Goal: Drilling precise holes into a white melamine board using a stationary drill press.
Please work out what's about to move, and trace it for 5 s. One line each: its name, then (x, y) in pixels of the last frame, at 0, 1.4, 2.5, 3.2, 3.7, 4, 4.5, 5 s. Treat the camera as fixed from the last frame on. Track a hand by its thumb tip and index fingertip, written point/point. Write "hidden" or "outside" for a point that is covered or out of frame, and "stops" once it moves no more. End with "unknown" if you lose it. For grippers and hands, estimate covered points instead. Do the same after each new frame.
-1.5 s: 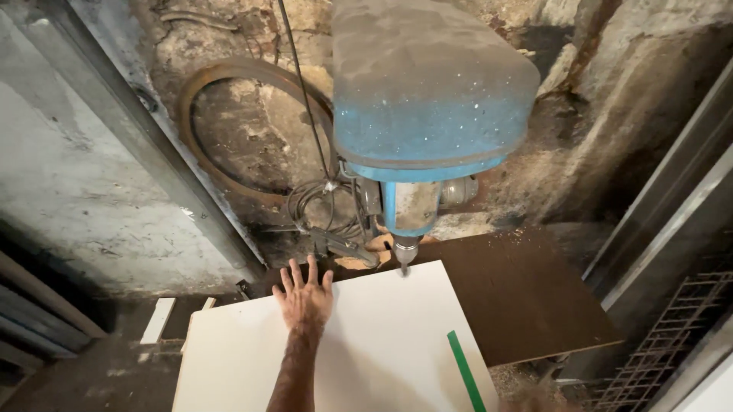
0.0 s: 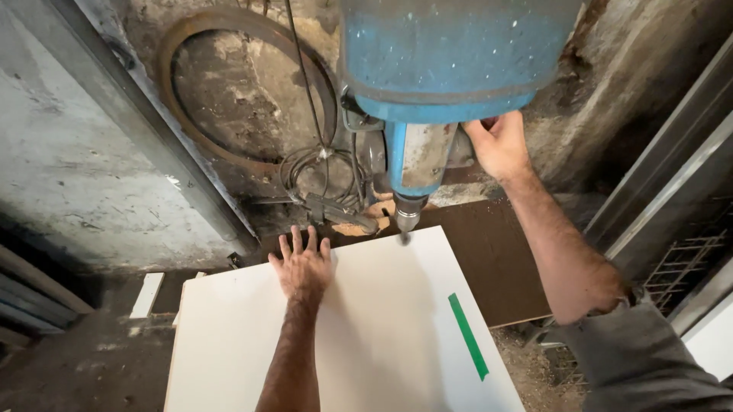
white melamine board with green tape: (338, 332) (341, 346) (341, 343) stops
drill press feed lever: (486, 124) (485, 113) (485, 117) (542, 88) (548, 65) (551, 66) (544, 72) (542, 77)
right hand: (462, 113)/(460, 105) (464, 115)/(481, 94) (460, 125)/(494, 93) (600, 15)/(566, 18) (540, 23)/(546, 12) (560, 33)/(563, 21) (566, 37)/(560, 28) (571, 41)/(567, 50)

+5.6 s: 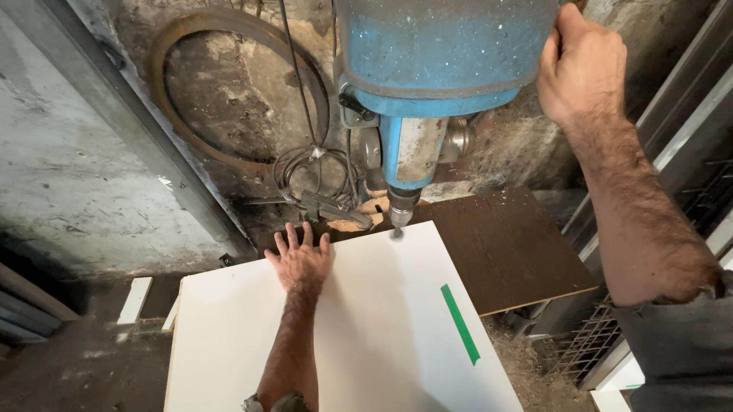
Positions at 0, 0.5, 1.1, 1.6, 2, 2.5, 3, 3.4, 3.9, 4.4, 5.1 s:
drill press feed lever: (536, 69) (537, 70) (538, 71) (536, 72) (536, 74) (536, 77) (534, 79) (534, 80) (530, 83) (527, 86) (522, 88)

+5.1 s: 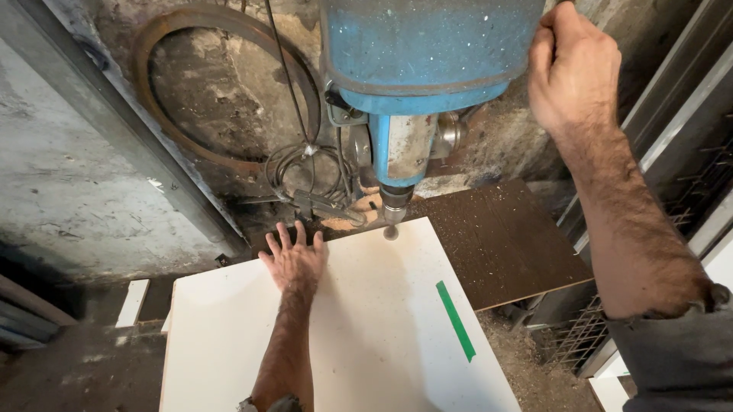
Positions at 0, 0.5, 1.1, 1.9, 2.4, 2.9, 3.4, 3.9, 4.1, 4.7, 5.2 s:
drill press feed lever: (513, 79) (509, 82) (508, 81) (511, 80) (508, 82) (511, 84) (514, 85) (513, 95) (514, 96) (515, 99) (515, 102)
right hand: (559, 34)/(549, 40) (553, 32)/(545, 35) (556, 40)/(548, 40) (560, 43)/(554, 41) (556, 49)/(551, 53) (552, 42)/(550, 52) (557, 48)/(552, 56) (552, 47)/(555, 66) (555, 47)/(555, 67) (560, 51)/(559, 70) (561, 56)/(559, 74)

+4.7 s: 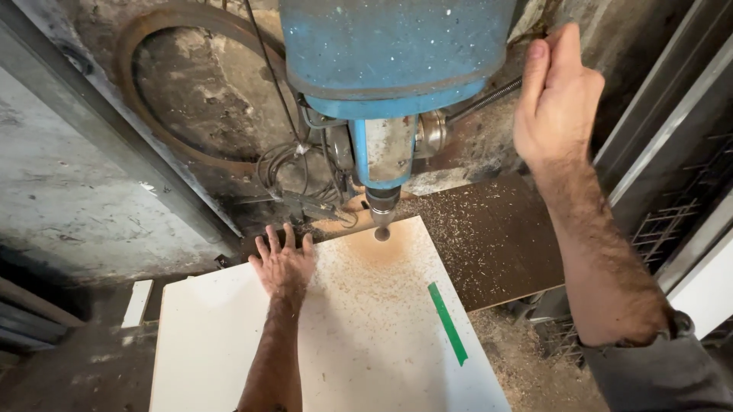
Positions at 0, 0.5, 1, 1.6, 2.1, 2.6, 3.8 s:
drill press feed lever: (497, 95) (498, 99) (498, 105) (498, 108) (501, 111) (503, 113) (501, 120)
right hand: (542, 44)/(543, 63) (545, 49)/(544, 68) (540, 63)/(543, 78) (535, 75)/(539, 85) (536, 84)/(540, 90) (537, 92)/(540, 97) (536, 103)/(540, 106)

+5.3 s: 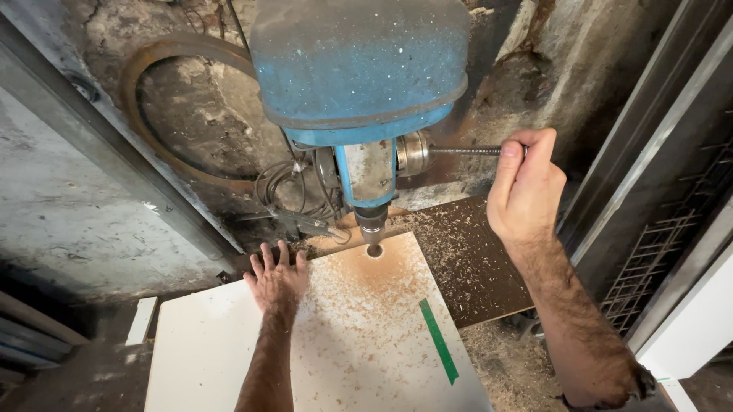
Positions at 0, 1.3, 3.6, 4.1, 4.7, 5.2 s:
white melamine board with green tape: (315, 339) (315, 339) hidden hidden (477, 294) (464, 296)

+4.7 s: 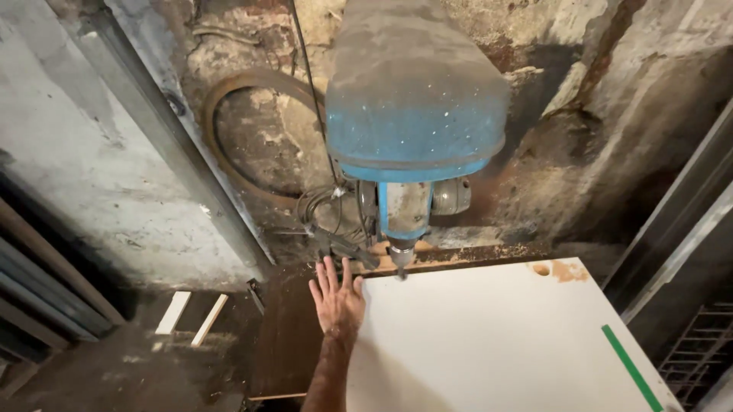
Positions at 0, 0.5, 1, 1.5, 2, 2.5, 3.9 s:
white melamine board with green tape: (498, 341) (484, 340) (480, 348) (489, 358) (494, 368) (499, 372) (499, 374)
left hand: (358, 278)/(341, 259) (364, 273)/(353, 269) stops
right hand: (676, 380)/(683, 365) (520, 184)/(514, 188) (450, 153)/(449, 144) (453, 152)/(459, 139) (455, 159)/(465, 142) (455, 159)/(472, 137) (457, 169)/(509, 135)

